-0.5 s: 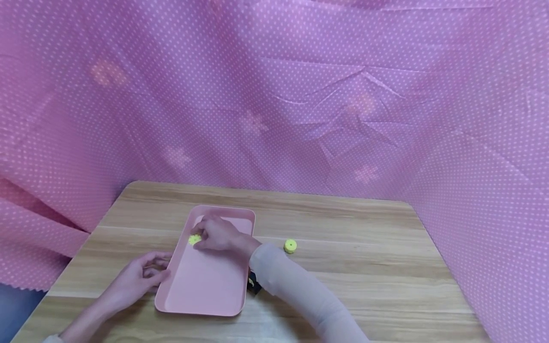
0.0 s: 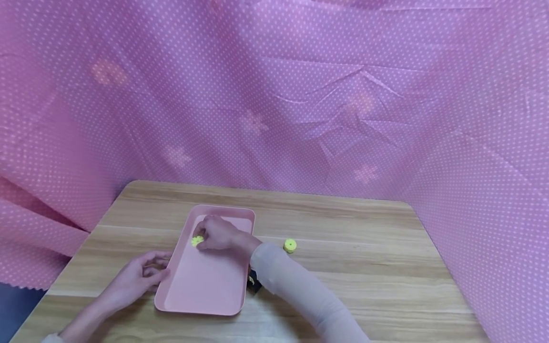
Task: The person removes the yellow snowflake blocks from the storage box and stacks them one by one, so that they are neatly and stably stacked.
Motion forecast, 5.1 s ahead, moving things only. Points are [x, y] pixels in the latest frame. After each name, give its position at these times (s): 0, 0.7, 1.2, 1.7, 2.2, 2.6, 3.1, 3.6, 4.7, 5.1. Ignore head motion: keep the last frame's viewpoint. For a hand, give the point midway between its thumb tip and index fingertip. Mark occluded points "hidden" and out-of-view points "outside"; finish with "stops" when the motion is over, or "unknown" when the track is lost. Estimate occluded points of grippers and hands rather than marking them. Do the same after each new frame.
yellow snowflake block: [197, 241] [200, 241] [203, 244] [213, 242] [225, 240] [235, 239] [253, 239] [275, 238] [287, 240] [288, 242]
right hand: [192, 242] [197, 240] [201, 240] [211, 238] [224, 237] [233, 235] [253, 235] [274, 236] [286, 237] [287, 238]

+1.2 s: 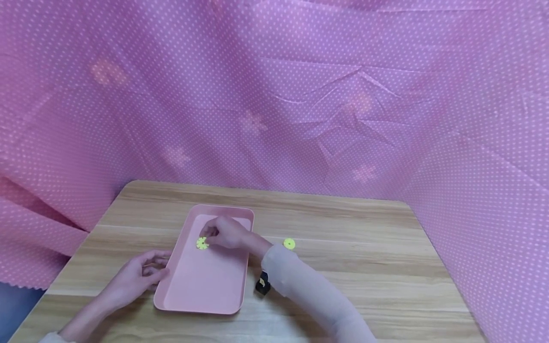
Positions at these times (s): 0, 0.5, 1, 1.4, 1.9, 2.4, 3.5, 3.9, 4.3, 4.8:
yellow snowflake block: [202, 243] [212, 241] [224, 240] [234, 238] [252, 238] [273, 237] [286, 239] stops
right hand: [200, 240] [211, 237] [223, 236] [232, 234] [252, 234] [273, 235] [285, 236] stops

